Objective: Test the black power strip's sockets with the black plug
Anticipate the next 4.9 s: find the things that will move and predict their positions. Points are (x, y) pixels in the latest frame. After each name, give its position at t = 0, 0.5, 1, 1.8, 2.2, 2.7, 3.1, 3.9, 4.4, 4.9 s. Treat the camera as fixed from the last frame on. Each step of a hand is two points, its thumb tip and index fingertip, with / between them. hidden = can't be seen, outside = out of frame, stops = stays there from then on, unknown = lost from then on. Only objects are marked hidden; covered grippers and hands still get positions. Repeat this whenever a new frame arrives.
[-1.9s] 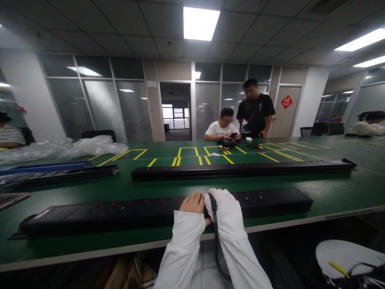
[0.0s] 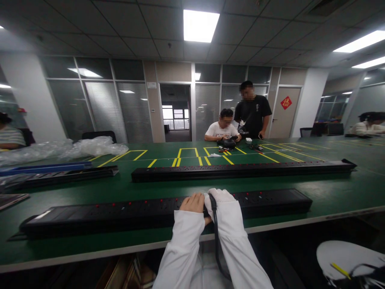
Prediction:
black plug with cable: (212, 201) (213, 202) (213, 202) (213, 202) (213, 202) (213, 203) (213, 204) (239, 193) (228, 198) (229, 202)
left hand: (208, 214)/(205, 196) (207, 215)/(205, 196) (207, 215)/(206, 198) (205, 213)/(204, 196) (208, 212)/(205, 197) (208, 212)/(206, 198) (210, 211)/(206, 198) (215, 213)/(207, 192) (227, 213)/(219, 193) (225, 216)/(218, 193)
right hand: (209, 200)/(214, 192) (209, 200)/(214, 192) (209, 200)/(214, 192) (207, 196)/(213, 195) (208, 199)/(213, 192) (207, 196)/(213, 193) (209, 190)/(210, 194) (231, 190)/(233, 186) (222, 194)/(226, 189) (222, 197)/(226, 191)

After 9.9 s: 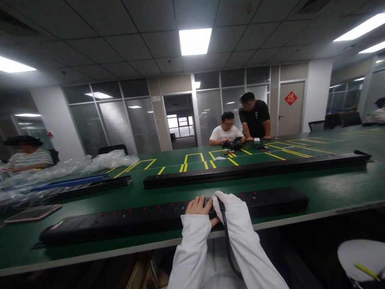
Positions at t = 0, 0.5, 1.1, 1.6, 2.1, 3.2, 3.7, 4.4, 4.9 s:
black plug with cable: (221, 205) (222, 208) (222, 207) (222, 207) (222, 209) (224, 216) stops

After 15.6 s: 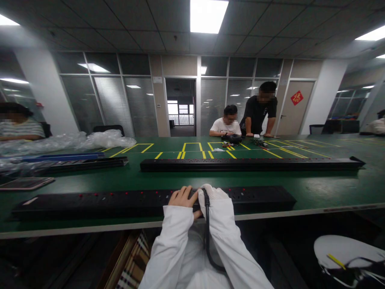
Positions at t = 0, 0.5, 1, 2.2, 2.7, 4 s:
black plug with cable: (206, 197) (205, 193) (205, 190) (221, 187) (221, 198) (221, 197)
left hand: (197, 207)/(200, 190) (198, 204)/(198, 191) (199, 204)/(198, 191) (219, 207)/(212, 187) (216, 206)/(212, 187) (213, 206)/(212, 188)
right hand: (204, 188)/(205, 189) (200, 191)/(205, 185) (201, 190)/(206, 184) (216, 180)/(217, 185) (213, 192)/(218, 188) (216, 189)/(216, 188)

